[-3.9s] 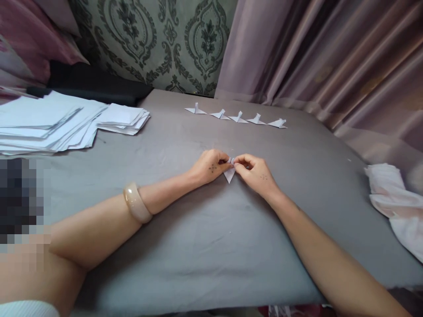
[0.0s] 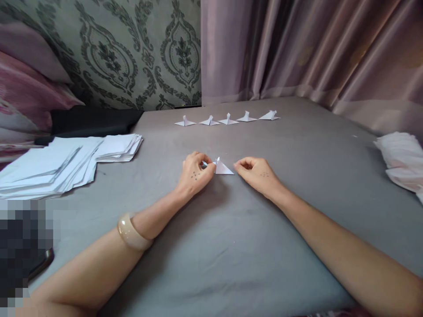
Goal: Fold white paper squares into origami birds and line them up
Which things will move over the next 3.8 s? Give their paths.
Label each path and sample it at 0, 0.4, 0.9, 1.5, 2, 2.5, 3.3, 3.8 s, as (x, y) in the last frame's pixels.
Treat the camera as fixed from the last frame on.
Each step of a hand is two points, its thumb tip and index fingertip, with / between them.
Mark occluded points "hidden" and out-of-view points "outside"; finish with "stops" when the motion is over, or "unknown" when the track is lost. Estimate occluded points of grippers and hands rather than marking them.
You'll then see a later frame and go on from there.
white origami bird: (221, 168) (221, 169) (224, 177) stops
left hand: (211, 165)/(213, 168) (210, 169)/(215, 167) (224, 173)/(222, 170) (222, 173)/(222, 174) (220, 173)/(223, 175) (222, 174)/(225, 174) stops
right hand: (234, 166)/(234, 170) (223, 176)/(224, 173) (227, 172)/(225, 174) (229, 173)/(228, 173) (223, 166)/(226, 175) (223, 172)/(231, 175) stops

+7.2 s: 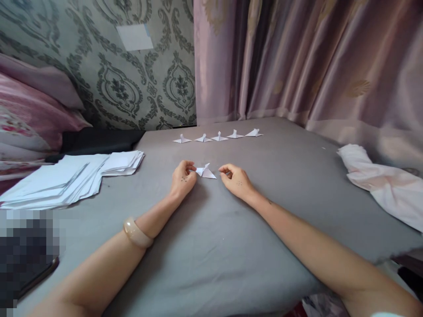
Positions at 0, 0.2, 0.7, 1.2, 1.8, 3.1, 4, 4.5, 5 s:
white origami bird: (206, 172) (204, 171) (202, 171) (249, 143) (248, 138) stops
white paper square: (121, 159) (121, 159) (121, 159) (121, 159) (121, 159) (121, 159) (121, 159) (126, 158) (112, 148)
left hand: (192, 175)/(194, 164) (188, 174)/(196, 168) (192, 175)/(199, 173) (195, 174)/(200, 175) (195, 175)/(200, 175) (196, 174)/(200, 174) (131, 155)/(119, 149) (136, 162)/(121, 155) (117, 153)/(114, 153)
right hand: (222, 175)/(218, 172) (213, 177)/(210, 179) (205, 172)/(207, 172) (253, 145)/(253, 147) (251, 140)/(252, 141) (237, 169)/(235, 169) stops

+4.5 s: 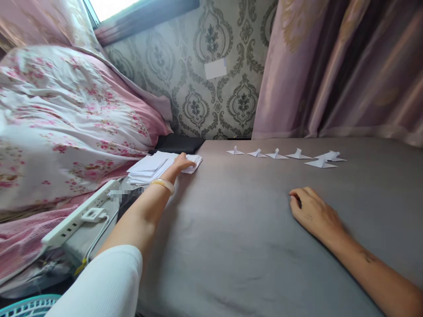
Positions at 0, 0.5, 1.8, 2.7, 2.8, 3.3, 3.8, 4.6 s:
white paper square: (190, 160) (184, 152) (260, 201) (261, 204) (261, 204) (262, 203) stops
left hand: (196, 165)/(187, 157) (185, 156)/(184, 155) (252, 190)/(253, 194) (259, 213)/(253, 216) (254, 206)/(245, 214) (249, 204)/(243, 209) (246, 209)/(253, 215) (263, 214)/(258, 206)
right hand: (294, 197)/(291, 197) (295, 197)/(290, 196) (282, 208)/(267, 205) (275, 214)/(275, 216) (274, 209)/(278, 217) (276, 207)/(285, 216) (280, 209)/(278, 208) (281, 209)/(273, 211)

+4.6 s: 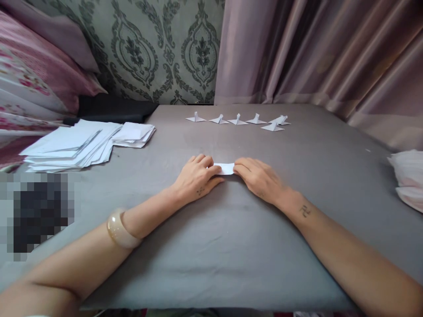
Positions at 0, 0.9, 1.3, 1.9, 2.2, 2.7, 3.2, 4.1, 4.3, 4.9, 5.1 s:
left hand: (224, 179)/(220, 173) (211, 176)/(222, 171) (224, 169)/(221, 178) (224, 169)/(218, 176) (223, 170)/(218, 176) (223, 169)/(221, 174) (219, 177)/(224, 170) (223, 174)/(223, 176) (221, 172)/(218, 176) (217, 171)/(217, 175) (216, 167)/(216, 174)
right hand: (240, 171)/(233, 175) (236, 178)/(230, 180) (234, 169)/(239, 180) (233, 170)/(239, 178) (232, 170)/(239, 178) (233, 170)/(240, 172) (233, 170)/(227, 167) (241, 176)/(232, 164) (237, 174)/(231, 168) (234, 172)/(232, 174) (232, 169)/(233, 173)

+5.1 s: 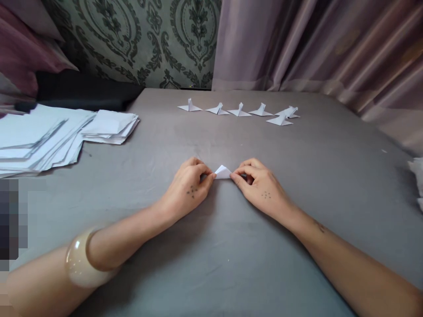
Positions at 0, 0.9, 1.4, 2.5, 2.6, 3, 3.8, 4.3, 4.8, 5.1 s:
white paper square: (223, 173) (223, 172) (222, 171) (222, 173) (223, 173) (224, 173) (233, 174) (235, 173) (234, 169) (235, 168)
left hand: (214, 174)/(214, 181) (208, 176)/(211, 179) (206, 195)/(211, 193) (206, 191)/(202, 199) (206, 188)/(203, 196) (214, 180)/(213, 178) (222, 175)/(226, 174) (233, 188)/(230, 169) (231, 188)/(230, 166) (232, 184)/(228, 162)
right hand: (233, 175)/(233, 179) (232, 174)/(237, 177) (235, 181)/(223, 179) (248, 186)/(233, 182) (248, 184)/(234, 182) (249, 178)/(239, 170) (238, 179)/(236, 165) (245, 174)/(237, 160) (239, 176)/(238, 183) (243, 173)/(239, 183)

